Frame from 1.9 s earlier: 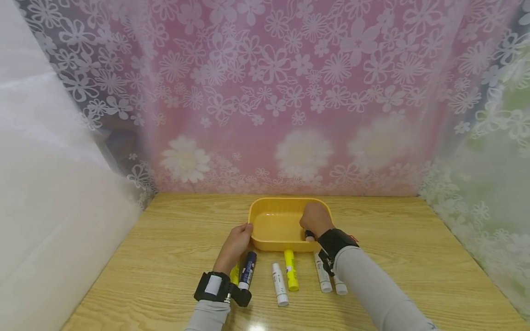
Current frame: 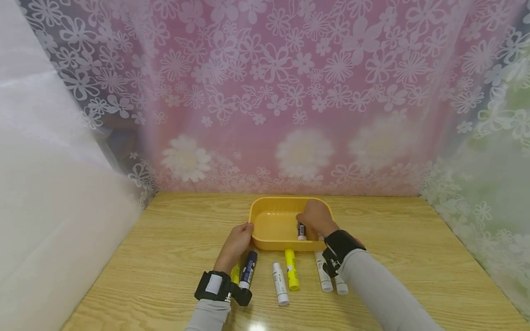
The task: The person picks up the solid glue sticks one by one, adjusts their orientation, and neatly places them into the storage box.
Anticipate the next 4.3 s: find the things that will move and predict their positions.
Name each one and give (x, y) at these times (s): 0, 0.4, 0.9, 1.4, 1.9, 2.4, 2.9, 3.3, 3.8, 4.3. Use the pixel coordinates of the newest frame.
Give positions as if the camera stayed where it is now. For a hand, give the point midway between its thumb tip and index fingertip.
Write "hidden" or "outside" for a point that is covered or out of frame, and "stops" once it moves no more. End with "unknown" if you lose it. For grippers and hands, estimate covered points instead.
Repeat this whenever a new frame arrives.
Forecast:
right hand: (307, 220) (309, 219) (308, 219) (306, 214) (317, 214) (325, 218) (337, 225) (341, 233) (339, 252) (337, 260)

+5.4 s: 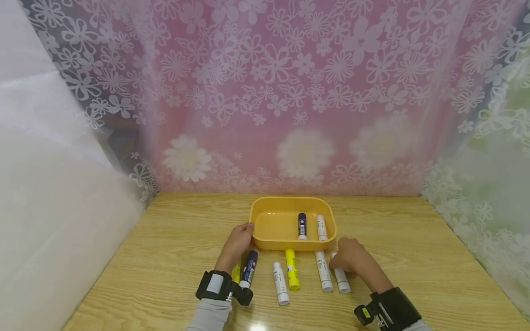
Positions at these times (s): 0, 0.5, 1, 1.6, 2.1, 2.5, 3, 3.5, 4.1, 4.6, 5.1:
white glue stick: (340, 273) (341, 272) (341, 271) (345, 269) (348, 269) (350, 270) (349, 263) (345, 253) (338, 231) (332, 225) (330, 226)
right hand: (340, 262) (340, 261) (338, 262) (341, 259) (342, 259) (342, 260) (342, 256) (337, 245) (331, 225) (325, 219) (324, 220)

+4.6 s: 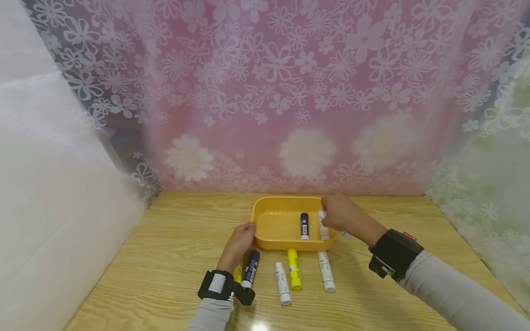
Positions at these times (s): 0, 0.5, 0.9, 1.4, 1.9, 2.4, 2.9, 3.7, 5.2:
white glue stick: (335, 225) (332, 227) (330, 226) (329, 224) (324, 223) (322, 221) (322, 219) (318, 223) (316, 226)
right hand: (328, 219) (326, 220) (324, 219) (324, 218) (323, 215) (320, 216) (320, 212) (317, 214) (315, 217)

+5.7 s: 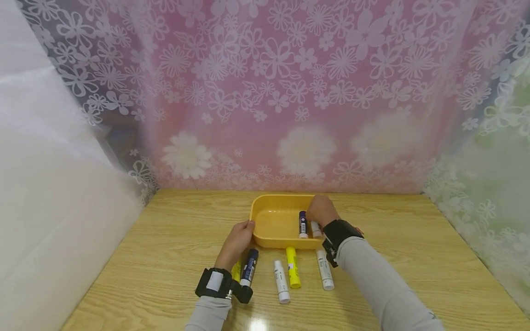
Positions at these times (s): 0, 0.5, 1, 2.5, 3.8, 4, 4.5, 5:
right hand: (313, 218) (316, 218) (315, 217) (316, 218) (312, 215) (312, 215) (310, 209) (312, 206)

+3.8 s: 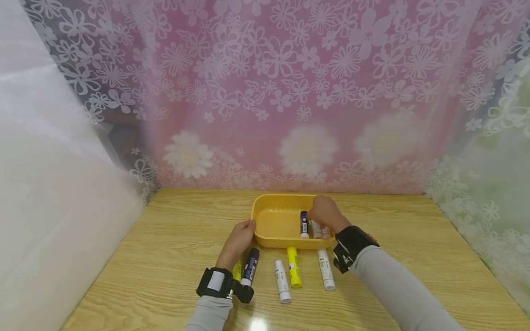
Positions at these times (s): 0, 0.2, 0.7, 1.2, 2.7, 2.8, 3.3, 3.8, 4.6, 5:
right hand: (314, 215) (314, 215) (311, 209) (313, 206) (321, 211) (322, 213) (323, 219) (321, 230) (319, 241) (321, 242)

